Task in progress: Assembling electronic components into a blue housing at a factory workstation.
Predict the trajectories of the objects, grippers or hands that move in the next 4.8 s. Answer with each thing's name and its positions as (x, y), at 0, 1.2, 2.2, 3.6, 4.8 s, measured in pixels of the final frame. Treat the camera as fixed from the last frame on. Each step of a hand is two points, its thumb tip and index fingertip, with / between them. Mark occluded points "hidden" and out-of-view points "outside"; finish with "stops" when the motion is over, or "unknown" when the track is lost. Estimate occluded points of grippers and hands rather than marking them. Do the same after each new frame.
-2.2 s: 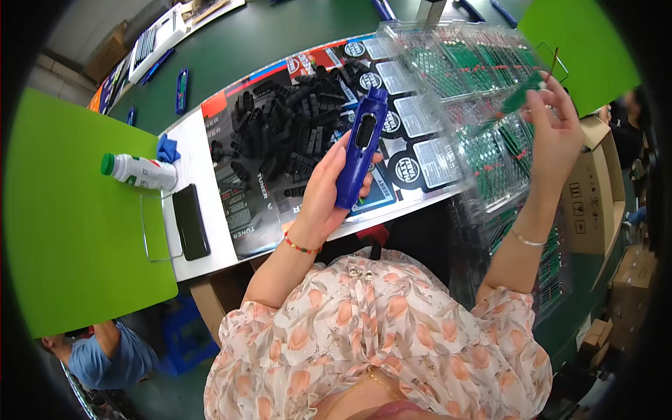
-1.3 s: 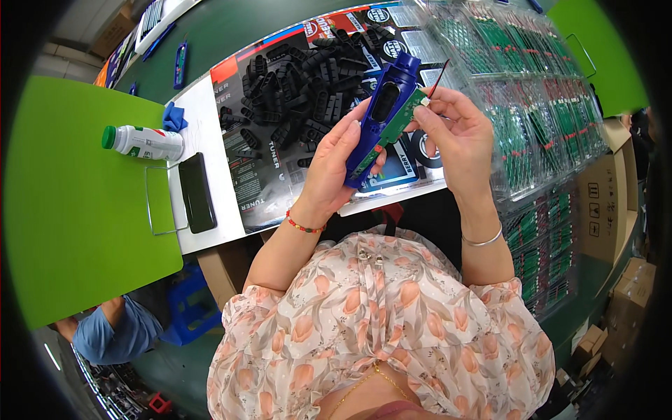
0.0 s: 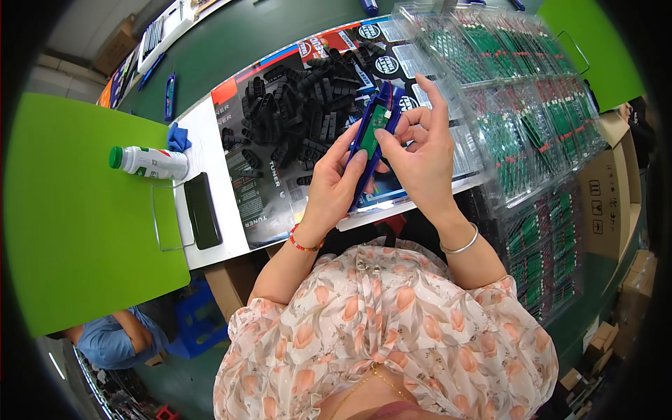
blue plastic housing: (371, 142) (251, 29) (182, 76) stops
blue plastic housing: (370, 5) (370, 5) outside (402, 141) (410, 145)
green circuit board with wires: (372, 139) (252, 24) (182, 75) stops
black oval button insert: hidden (388, 103) (406, 89) (398, 119) (406, 123)
left hand: (366, 154)/(362, 121) (252, 36)/(250, 21) (334, 17)/(326, 3) (365, 146)/(376, 122) (378, 144)/(387, 123)
right hand: (384, 132)/(417, 81) (385, 107)/(387, 97) (401, 88)/(404, 80) (402, 122)/(428, 73) (472, 126)/(477, 100)

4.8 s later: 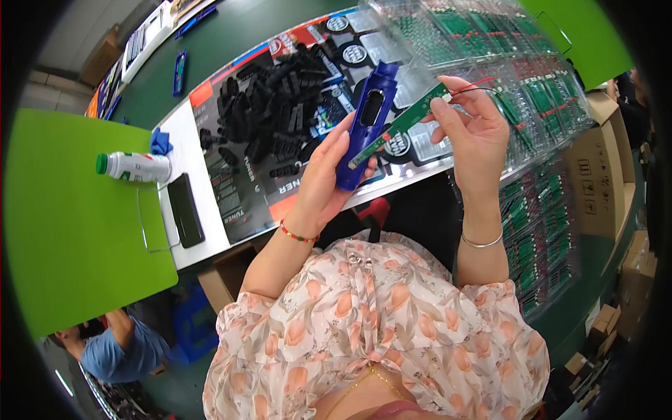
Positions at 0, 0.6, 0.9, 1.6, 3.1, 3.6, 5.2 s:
blue plastic housing: (366, 126) (357, 131) (355, 132) (352, 138) hidden (195, 52) (195, 52)
blue plastic housing: outside outside outside outside outside outside (362, 134)
green circuit board with wires: (402, 124) (356, 143) (351, 143) (350, 133) hidden (182, 67) (182, 67)
left hand: (342, 131)/(354, 111) (337, 139)/(354, 116) (338, 141)/(353, 116) (353, 152)/(349, 119) (230, 24)/(216, 13) (322, 6)/outside (348, 136)/(352, 108)
right hand: (434, 103)/(439, 77) (396, 119)/(395, 97) (393, 119)/(389, 99) (371, 128)/(408, 72) (371, 120)/(369, 105) (367, 115)/(365, 100) (367, 124)/(377, 84)

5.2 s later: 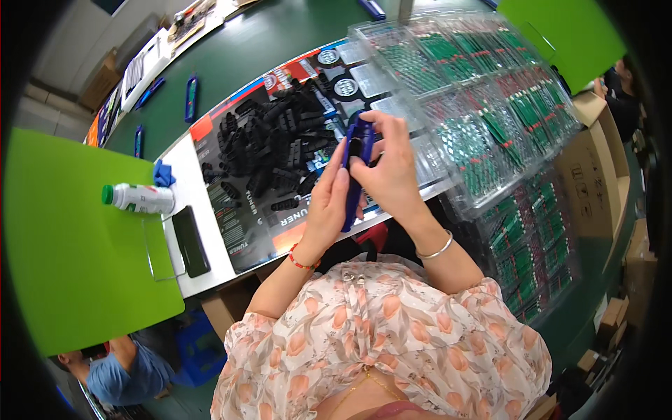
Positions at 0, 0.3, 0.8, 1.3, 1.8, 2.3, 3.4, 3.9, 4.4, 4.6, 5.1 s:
blue plastic housing: (354, 170) (362, 170) (373, 172) (353, 175) (345, 179) (347, 184) (345, 179) (302, 155) (221, 52) (232, 50) (190, 102)
green circuit board with wires: hidden hidden (502, 128) (427, 143) (362, 188) (358, 190) (350, 175) (305, 148) (219, 42) (231, 42) (191, 101)
black oval button insert: hidden hidden hidden hidden hidden hidden hidden hidden hidden (338, 135) (351, 147)
left hand: (342, 169)/(344, 142) (340, 166)/(344, 141) (346, 165)/(350, 142) (333, 164)/(346, 141) (332, 171)/(340, 145) (335, 178)/(343, 150) (344, 184)/(339, 149) (307, 156)/(297, 126) (224, 59)/(218, 51) (230, 63)/(225, 56) (287, 33)/(276, 23)
right hand: (359, 158)/(366, 119) (417, 138)/(421, 111) (495, 116)/(492, 100) (465, 121)/(470, 92) (379, 168)/(374, 148) (371, 167)/(364, 148) (359, 169)/(362, 136) (354, 161)/(361, 128) (334, 140)/(330, 126) (348, 145)/(342, 134) (362, 153)/(357, 146)

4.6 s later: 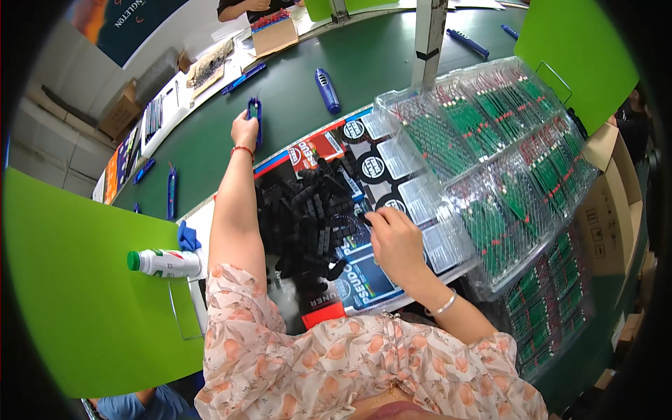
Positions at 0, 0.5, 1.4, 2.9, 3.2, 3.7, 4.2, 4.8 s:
blue plastic housing: (255, 121) (191, 223) stops
blue plastic housing: (328, 90) (328, 90) (362, 262) (389, 268) (388, 267) (382, 265) (383, 270) (382, 273)
green circuit board with wires: (254, 113) (191, 199) stops
green circuit board with wires: hidden hidden hidden hidden hidden (401, 279) (389, 282) (384, 267)
black oval button insert: (366, 219) (379, 232) (398, 234) (390, 248) (389, 249) (385, 247) (385, 252) hidden
left hand: (252, 119)/(247, 110) (309, 92)/(298, 81) (343, 260)/(348, 229) (371, 265)/(377, 235) (372, 264)/(377, 235) (365, 263)/(372, 233) (366, 267)/(375, 236) (381, 278)/(376, 242)
right hand: (377, 229)/(370, 219) (390, 238)/(385, 232) (405, 233)/(408, 214) (511, 192)/(511, 184) (525, 187)/(529, 165) (421, 264)/(419, 242) (406, 266)/(401, 245) (393, 261)/(401, 230)

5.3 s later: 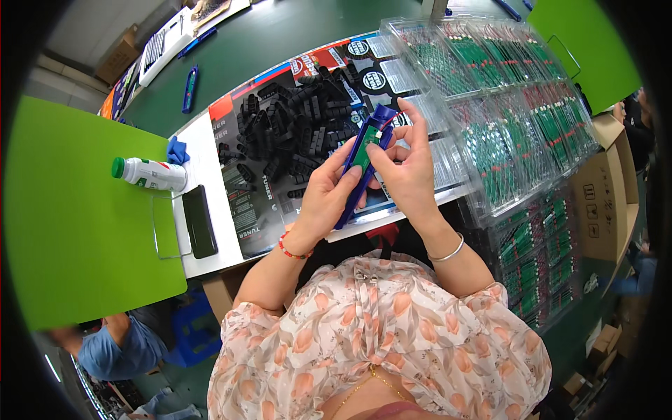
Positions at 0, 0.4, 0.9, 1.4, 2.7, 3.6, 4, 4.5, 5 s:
blue plastic housing: (363, 163) (327, 133) (344, 139) (360, 155) (262, 63) (241, 61) stops
blue plastic housing: outside outside outside outside outside outside outside (304, 2) (312, 1)
green circuit board with wires: (363, 155) (327, 125) (343, 134) (360, 149) (263, 53) (235, 61) stops
left hand: (358, 168)/(357, 134) (325, 133)/(325, 106) (341, 144)/(340, 114) (357, 163)/(355, 128) (264, 58)/(264, 48) (344, 12)/outside (387, 19)/(381, 18) (331, 31)/(334, 21) (340, 28)/(336, 25)
right hand: (372, 150)/(398, 105) (371, 155)/(387, 117) (374, 131)/(378, 106) (382, 124)/(389, 110) (369, 149)/(368, 138) (376, 169)/(372, 155) (382, 170)/(382, 149) (385, 160)/(384, 140) (387, 161)/(389, 147)

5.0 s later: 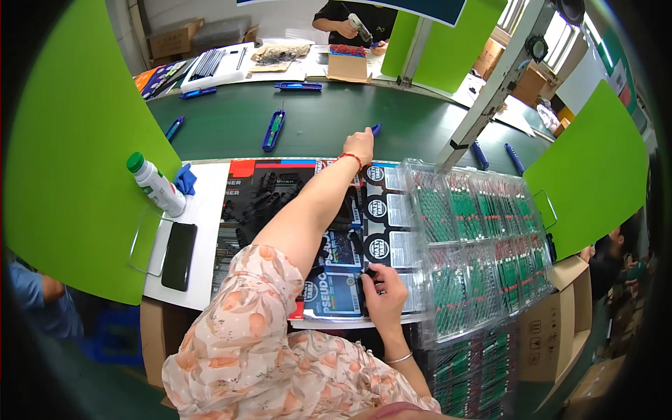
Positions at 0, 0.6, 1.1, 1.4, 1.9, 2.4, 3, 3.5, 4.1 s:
blue plastic housing: (372, 133) (243, 278) (293, 308) (339, 303) (341, 308) (378, 318) (385, 316) (396, 320) (381, 309)
black oval button insert: (370, 273) (383, 261) (388, 276) (354, 283) (359, 277) (365, 281) (362, 276) (363, 275) (361, 265)
left hand: (368, 143)/(366, 138) (326, 207)/(340, 198) (336, 298)/(325, 251) (340, 312)/(347, 270) (339, 311)/(344, 268) (346, 303)/(350, 275) (351, 295)/(353, 270) (346, 285)/(355, 270) (341, 273)/(355, 261)
right hand: (365, 277)/(371, 267) (380, 266)/(385, 256) (383, 278)/(394, 262) (360, 283)/(365, 270) (358, 279)/(366, 270) (365, 289)/(380, 274) (511, 264)/(514, 260) (513, 261)/(512, 259) (517, 258)/(528, 244)

